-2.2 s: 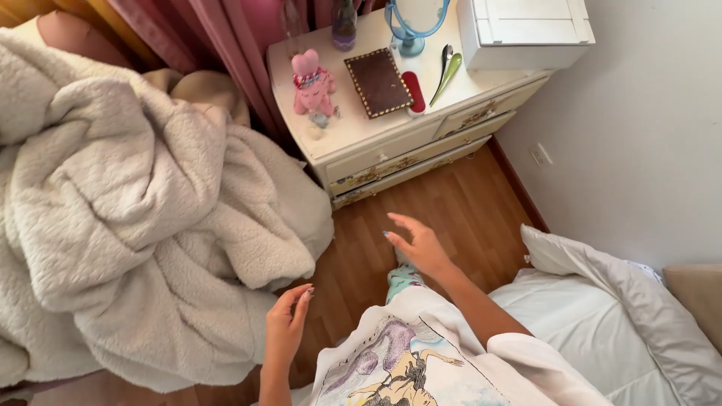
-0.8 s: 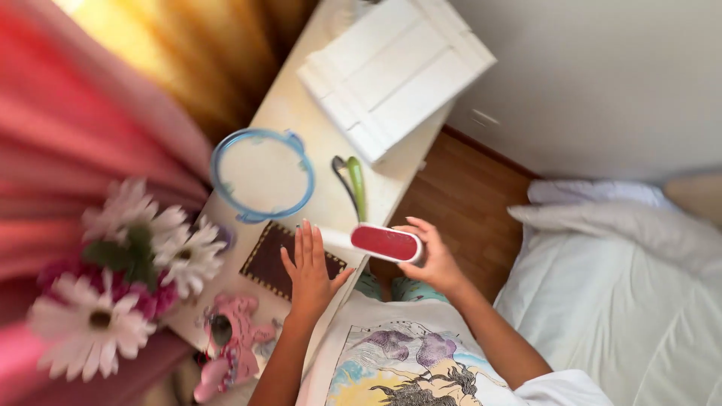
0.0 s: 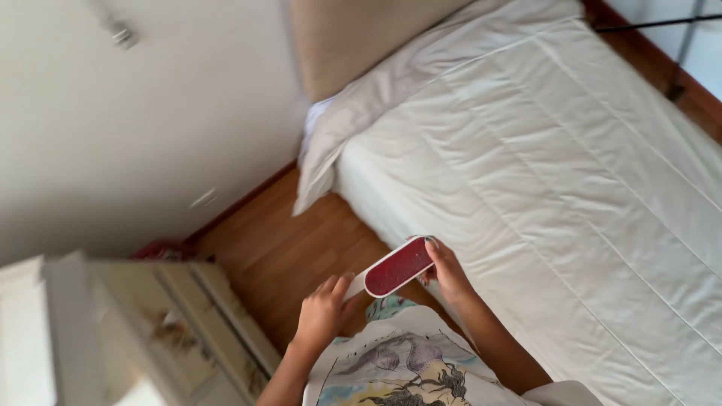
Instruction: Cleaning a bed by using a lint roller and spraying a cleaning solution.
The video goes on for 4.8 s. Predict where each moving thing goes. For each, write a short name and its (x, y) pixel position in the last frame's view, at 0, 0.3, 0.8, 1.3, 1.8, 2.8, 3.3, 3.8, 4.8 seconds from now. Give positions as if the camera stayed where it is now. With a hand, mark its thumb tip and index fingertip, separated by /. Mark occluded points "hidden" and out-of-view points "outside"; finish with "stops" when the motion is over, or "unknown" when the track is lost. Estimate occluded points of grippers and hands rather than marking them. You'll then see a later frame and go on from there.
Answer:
red and white lint brush: (387, 274) (459, 229) (495, 136) (513, 88) (539, 78) (511, 92) (511, 83) (505, 77) (479, 110)
left hand: (357, 294)/(350, 273) (415, 256)/(409, 238) (445, 168)/(450, 170) (468, 143)/(468, 147) (474, 157)/(473, 159) (459, 160)/(456, 164) (458, 152)/(455, 157) (460, 141)/(460, 147) (451, 190)/(446, 194)
right hand: (427, 238)/(417, 246) (475, 225)/(465, 241) (519, 169)/(493, 166) (505, 122)/(490, 125) (525, 88)/(523, 94) (511, 107)/(492, 115) (494, 103)/(482, 115) (484, 118)/(477, 118) (464, 109)/(457, 120)

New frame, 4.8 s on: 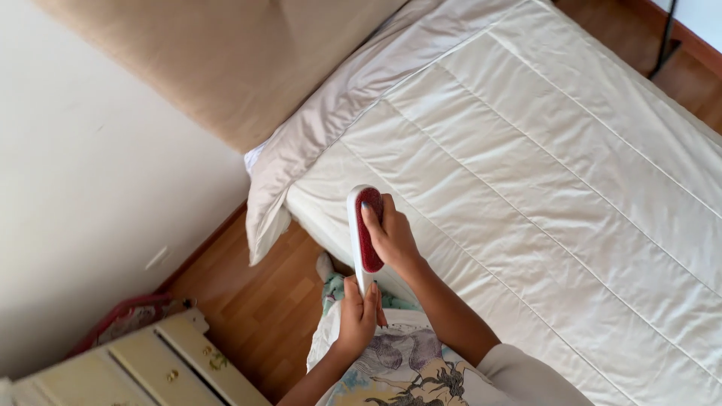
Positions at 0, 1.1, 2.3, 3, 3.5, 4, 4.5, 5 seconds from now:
red and white lint brush: (365, 240) (39, 377) outside outside (145, 300) (333, 244) (405, 232) (338, 165)
left hand: (373, 288)/(370, 290) (78, 404)/(81, 403) outside outside (153, 343)/(163, 340) (308, 282)/(298, 268) (378, 262)/(373, 238) (332, 189)/(323, 186)
right hand: (372, 203)/(372, 206) (100, 288)/(127, 285) (61, 331)/(88, 323) (90, 309)/(121, 298) (141, 311)/(144, 304) (366, 246)/(348, 232) (403, 228)/(402, 225) (402, 259)/(398, 270)

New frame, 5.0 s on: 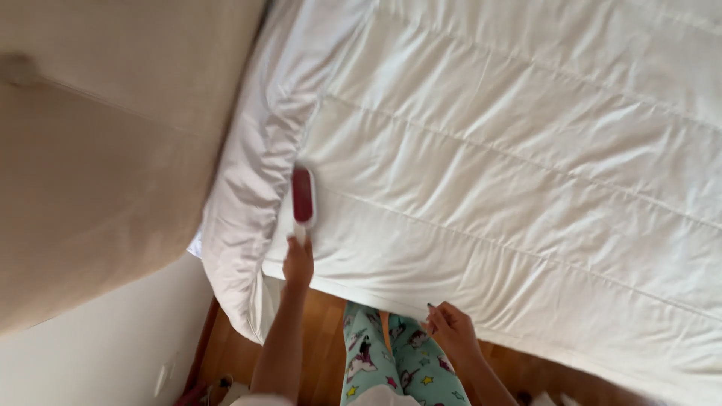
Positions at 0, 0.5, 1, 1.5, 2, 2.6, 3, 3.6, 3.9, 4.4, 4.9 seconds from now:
red and white lint brush: (302, 204) (339, 206) (428, 243) (402, 221) (456, 267) (408, 267) (310, 250) (313, 261) (355, 266) (376, 247) (473, 263)
left hand: (308, 239)/(297, 237) (327, 238)/(312, 233) (404, 271)/(391, 256) (439, 270)/(428, 256) (430, 293)/(428, 279) (411, 309)/(416, 294) (363, 299)/(352, 294) (381, 324)/(378, 311) (352, 305)/(341, 299) (377, 296)/(378, 281) (461, 304)/(459, 291)
right hand: (431, 306)/(432, 321) (419, 309)/(414, 321) (480, 335)/(474, 345) (540, 364)/(532, 371) (531, 360)/(523, 368) (514, 349)/(507, 357) (502, 346)/(496, 356) (464, 335)/(459, 344) (453, 327)/(449, 336) (461, 339)/(454, 348) (552, 378)/(543, 387)

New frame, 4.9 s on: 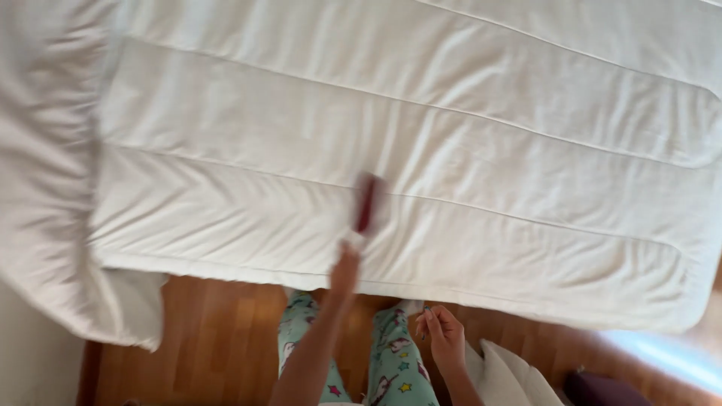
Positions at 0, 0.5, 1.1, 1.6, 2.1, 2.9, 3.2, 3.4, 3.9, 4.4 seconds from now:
red and white lint brush: (364, 212) (490, 227) (441, 156) (475, 169) (589, 187) (606, 239) (620, 292) (504, 245) (569, 294) (592, 303)
left hand: (356, 257)/(353, 244) (452, 253)/(448, 237) (449, 193)/(432, 190) (486, 206)/(471, 201) (592, 221)/(574, 212) (607, 274)/(597, 263) (595, 302)/(592, 288) (512, 275)/(494, 264) (546, 318)/(529, 303) (597, 335)/(582, 322)
right hand: (429, 308)/(421, 319) (553, 325)/(543, 330) (559, 277)/(550, 285) (607, 270)/(595, 279) (699, 308)/(689, 316) (720, 328)/(710, 334) (714, 321)/(702, 327) (692, 319)/(680, 325) (644, 332)/(635, 341) (701, 349)/(690, 357)

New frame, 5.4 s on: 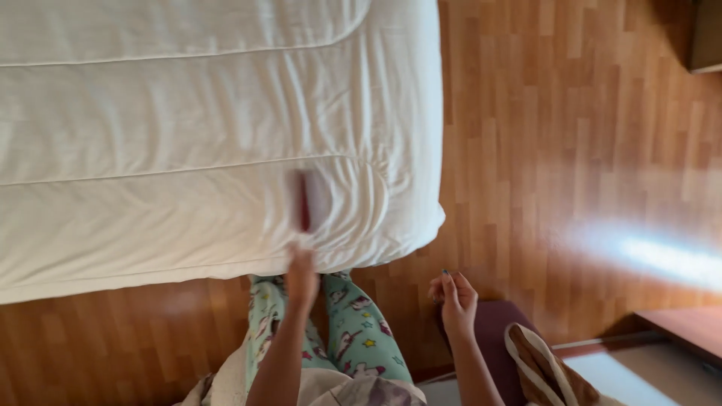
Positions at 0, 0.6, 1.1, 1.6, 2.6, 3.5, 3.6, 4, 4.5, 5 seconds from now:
red and white lint brush: (303, 210) (294, 236) (334, 272) (21, 277) (40, 224) outside outside outside (15, 6) outside
left hand: (314, 250)/(299, 240) (300, 273)/(288, 265) (310, 302)/(304, 286) (48, 306)/(46, 305) (46, 271)/(42, 260) outside outside outside (16, 51)/(15, 55) outside
right hand: (448, 274)/(436, 285) (395, 254)/(389, 264) (354, 242)/(351, 256) (223, 233)/(227, 246) (31, 225)/(37, 241) outside outside outside (108, 223)/(106, 238) (105, 212)/(106, 225)

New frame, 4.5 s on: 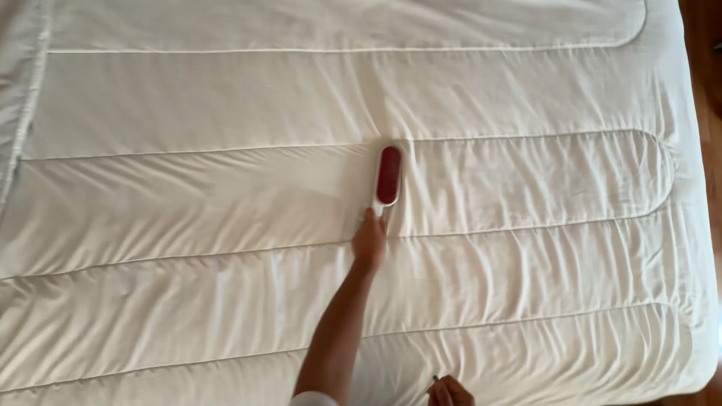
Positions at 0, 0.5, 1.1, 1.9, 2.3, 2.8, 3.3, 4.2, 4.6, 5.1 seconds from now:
red and white lint brush: (387, 184) (291, 235) (230, 276) (430, 265) (512, 267) (592, 274) (619, 274) (650, 238) (637, 200) (602, 128)
left hand: (383, 218)/(371, 218) (294, 277)/(286, 270) (223, 318)/(211, 311) (428, 306)/(411, 294) (505, 302)/(491, 293) (579, 303)/(564, 293) (609, 303)/(594, 294) (655, 272)/(632, 264) (649, 232)/(626, 227) (628, 145)/(613, 156)
right hand: (456, 373)/(449, 388) (448, 361)/(443, 373) (360, 394)/outside outside outside outside outside outside outside outside

